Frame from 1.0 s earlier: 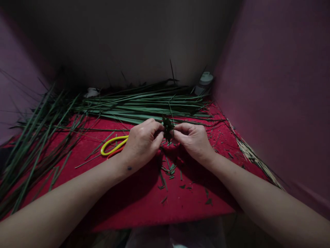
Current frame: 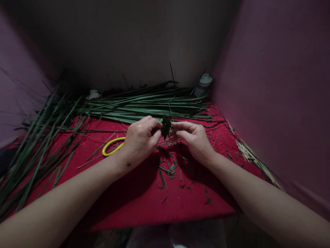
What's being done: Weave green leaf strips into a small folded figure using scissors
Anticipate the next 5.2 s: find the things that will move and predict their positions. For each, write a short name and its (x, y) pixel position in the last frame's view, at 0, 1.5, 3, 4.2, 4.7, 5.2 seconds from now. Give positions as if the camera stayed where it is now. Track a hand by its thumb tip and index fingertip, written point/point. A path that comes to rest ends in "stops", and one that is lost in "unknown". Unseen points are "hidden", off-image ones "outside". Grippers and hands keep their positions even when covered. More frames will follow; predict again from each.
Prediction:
small woven green leaf figure: (166, 127) (157, 138) (156, 138) (151, 136) stops
left hand: (158, 129)/(163, 130) (152, 131)/(156, 131) (155, 127)/(156, 127) (152, 125)/(152, 128) (150, 124)/(149, 128) (150, 124)/(149, 128)
right hand: (176, 133)/(168, 126) (176, 124)/(174, 129) (175, 129)/(173, 130) stops

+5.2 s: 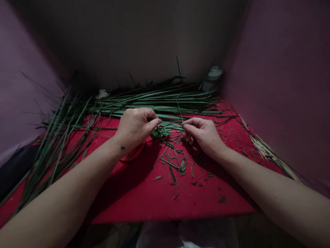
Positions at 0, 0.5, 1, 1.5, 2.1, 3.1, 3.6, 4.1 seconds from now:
small woven green leaf figure: (159, 133) (160, 134) (164, 136) (164, 138) (161, 128) hidden hidden hidden
right hand: (183, 125)/(182, 126) (183, 125)/(182, 127) (183, 126)/(182, 126) (183, 126)/(182, 127) (183, 126)/(180, 128) (178, 125)/(175, 130) stops

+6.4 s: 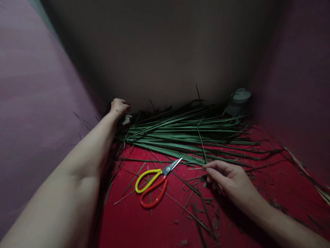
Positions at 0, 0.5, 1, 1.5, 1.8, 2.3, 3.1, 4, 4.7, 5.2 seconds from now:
long green leaf strip with curled tip: hidden hidden hidden (164, 129) (200, 185) (218, 184) (203, 176) (200, 178) (191, 167) (171, 173)
long green leaf strip with split tip: hidden hidden hidden hidden (208, 157) (225, 172) (213, 174) (210, 174) (208, 167) (235, 153)
left hand: (129, 108)/(129, 106) (148, 141)/(149, 141) (147, 132)/(146, 129) (148, 147)/(147, 143) (201, 225)/(194, 216) (224, 182)/(212, 173) (205, 175)/(202, 170) (208, 176)/(200, 180) (208, 175)/(207, 182) unknown
right hand: (204, 167)/(203, 170) (210, 169)/(205, 170) (210, 172)/(203, 168) (214, 167)/(208, 170) (212, 173)/(207, 173) (217, 181)/(214, 180) (213, 193)/(203, 182) (208, 187)/(207, 185) (203, 172)/(206, 179) (222, 139)/(230, 147)

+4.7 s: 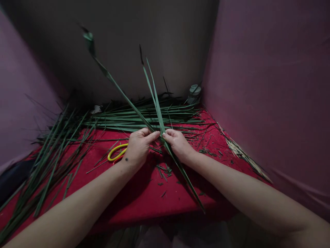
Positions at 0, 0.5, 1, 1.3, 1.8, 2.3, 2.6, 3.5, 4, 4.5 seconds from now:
long green leaf strip with curled tip: (150, 128) (131, 122) (97, 112) (137, 123) (159, 131) (162, 135) (163, 137) (163, 138) stops
long green leaf strip with split tip: (163, 130) (183, 123) (156, 105) (146, 111) (144, 117) stops
right hand: (160, 134)/(162, 138) (177, 116)/(182, 121) (153, 103)/(155, 104) (144, 101)/(142, 101) (165, 125)/(166, 125) (164, 130)/(167, 130) (164, 131)/(168, 132) (163, 134)/(166, 133) (161, 133)/(165, 131) (161, 136)/(163, 130)

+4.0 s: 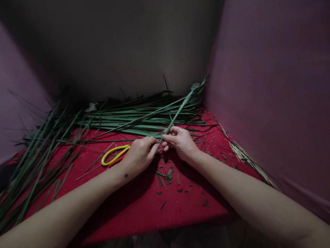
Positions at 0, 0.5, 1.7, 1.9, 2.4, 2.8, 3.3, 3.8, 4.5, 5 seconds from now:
left hand: (159, 145)/(161, 149) (158, 144)/(160, 150) (156, 146)/(159, 140) (157, 145)/(159, 142) (157, 145)/(158, 147) (158, 145)/(157, 148) (160, 142)/(159, 151) (159, 140)/(159, 145) (157, 137)/(154, 150) (160, 140)/(157, 152)
right hand: (161, 136)/(165, 134) (160, 140)/(163, 132) (163, 140)/(166, 130) (162, 139)/(165, 130) (164, 138)/(164, 132) (163, 137)/(164, 134) (159, 140)/(161, 139) (159, 142)/(161, 139) (160, 137)/(161, 137) (158, 141)/(160, 139)

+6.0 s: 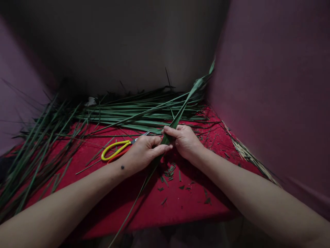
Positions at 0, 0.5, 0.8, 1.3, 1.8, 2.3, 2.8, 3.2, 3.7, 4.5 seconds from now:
long green leaf strip with curled tip: (166, 141) (169, 139) (167, 136) (170, 137) (173, 141) (167, 139) (162, 142) (161, 141) (158, 141) (158, 143)
left hand: (170, 148)/(164, 157) (171, 147)/(165, 154) (165, 138)/(160, 150) (168, 142)/(160, 153) (171, 146)/(159, 156) (167, 141)/(157, 152) (165, 138)/(161, 144) (162, 136)/(160, 146) (161, 136)/(161, 146) (160, 134)/(159, 141)
right hand: (164, 127)/(165, 132) (168, 121)/(170, 128) (167, 122)/(166, 127) (177, 115)/(187, 120) (195, 101)/(199, 110) (187, 113)/(187, 111) (165, 141)/(163, 134) (164, 132)/(164, 136) (161, 137)/(162, 136) (161, 136)/(162, 135)

